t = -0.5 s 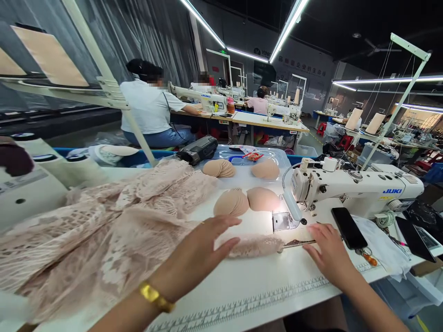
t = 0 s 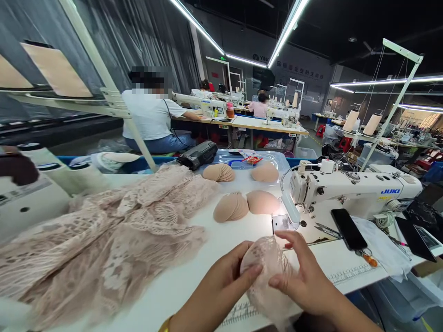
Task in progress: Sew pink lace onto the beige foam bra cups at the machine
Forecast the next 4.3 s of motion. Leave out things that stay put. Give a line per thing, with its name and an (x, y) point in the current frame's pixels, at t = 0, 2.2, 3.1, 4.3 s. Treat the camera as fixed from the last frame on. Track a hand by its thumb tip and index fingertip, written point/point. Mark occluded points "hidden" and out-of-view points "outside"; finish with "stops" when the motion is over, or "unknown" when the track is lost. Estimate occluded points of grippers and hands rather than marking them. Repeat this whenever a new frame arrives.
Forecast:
pink lace piece: (270, 277) (255, 281) (263, 229) (252, 226)
beige foam bra cup: hidden (231, 213) (252, 218) (266, 233)
left hand: (266, 262)/(265, 265) (228, 204)/(224, 205) (251, 235)/(248, 243) (274, 239)/(277, 242)
right hand: (269, 276)/(273, 245) (281, 229)/(279, 241) (280, 242)/(264, 244) (296, 240)/(288, 244)

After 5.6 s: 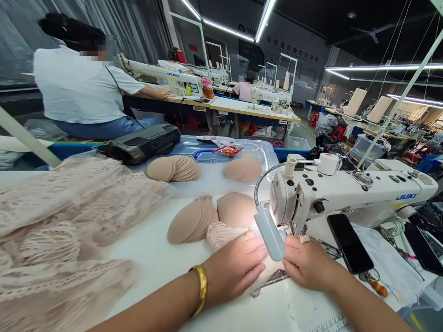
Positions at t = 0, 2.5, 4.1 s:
pink lace piece: (232, 240) outside (260, 310)
beige foam bra cup: (256, 258) outside (271, 291)
left hand: (261, 262)/(263, 268) (220, 313)/(238, 299) (251, 311)/(243, 327)
right hand: (289, 259)/(287, 265) outside/(277, 287) (291, 255)/(280, 264)

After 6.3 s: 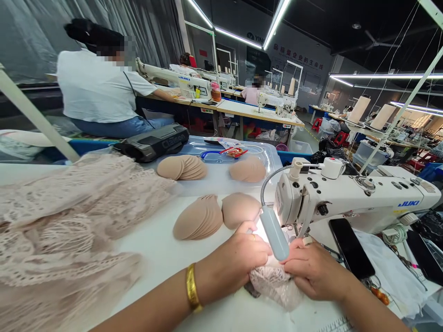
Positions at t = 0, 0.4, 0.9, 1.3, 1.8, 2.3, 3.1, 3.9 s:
pink lace piece: (275, 279) (278, 267) (280, 257) (277, 257) (271, 257) (275, 254) (276, 254) (281, 253)
beige foam bra cup: (270, 267) (272, 256) (271, 246) (273, 252) (273, 262) (277, 261) (278, 258) (281, 258)
left hand: (258, 258)/(260, 272) (270, 250)/(271, 263) (274, 252)/(288, 252) (261, 271)/(278, 257) (253, 275)/(266, 273) (267, 259)/(274, 273) (265, 252)/(271, 264) (269, 249)/(273, 266)
right hand: (297, 274)/(289, 280) (300, 258)/(290, 256) (301, 248)/(290, 245) (295, 262)/(282, 247) (296, 256)/(282, 256) (281, 266)/(276, 255) (297, 252)/(282, 251) (302, 244)/(291, 245)

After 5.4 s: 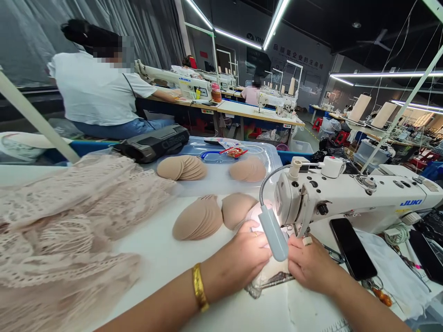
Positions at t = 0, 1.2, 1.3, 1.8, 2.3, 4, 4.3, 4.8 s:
pink lace piece: (267, 240) (265, 209) stops
beige foam bra cup: (271, 254) (265, 209) stops
pink lace piece: hidden outside outside outside outside outside outside (237, 258)
beige foam bra cup: hidden hidden hidden hidden hidden outside outside (238, 274)
left hand: (267, 254)/(270, 265) outside outside outside (201, 295)/(191, 314) (193, 327)/(198, 314) outside/(232, 287) (231, 299)/(234, 310)
right hand: (293, 259)/(289, 263) (281, 293)/(261, 297) (275, 300)/(257, 300) outside/(210, 304) outside/(237, 317) (241, 280)/(239, 297) (222, 321)/(237, 307) (267, 281)/(264, 290)

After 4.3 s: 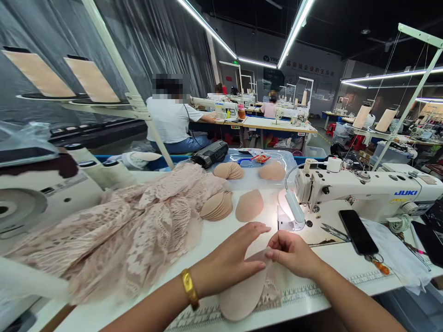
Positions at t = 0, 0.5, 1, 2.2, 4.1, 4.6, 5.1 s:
pink lace piece: (270, 286) (268, 227) (264, 225) (269, 216) (262, 257) (280, 268) (280, 272)
beige foam bra cup: (244, 290) (269, 237) (275, 233) (282, 229) (263, 266) (281, 275) (281, 281)
left hand: (260, 262)/(267, 242) (266, 251)/(269, 256) (276, 236)/(281, 245) (289, 225)/(295, 229) unknown
right hand: (264, 254)/(271, 252) (289, 243)/(287, 251) (302, 238)/(294, 240) (305, 234)/(300, 237) (274, 266)/(272, 258) (291, 285)/(285, 281) (295, 264)/(297, 252)

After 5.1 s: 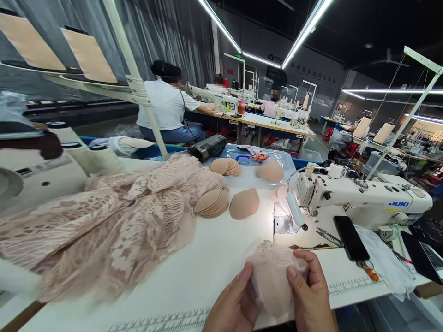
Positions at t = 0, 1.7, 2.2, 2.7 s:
pink lace piece: (276, 275) (264, 264) (264, 266) (265, 269)
beige foam bra cup: (276, 284) (266, 268) (268, 273) (269, 279)
left hand: (257, 260)/(260, 251) (268, 257)/(268, 240) unknown
right hand: (292, 268)/(293, 256) (294, 256)/(296, 242) (301, 247)/(298, 253) (285, 276)/(282, 250)

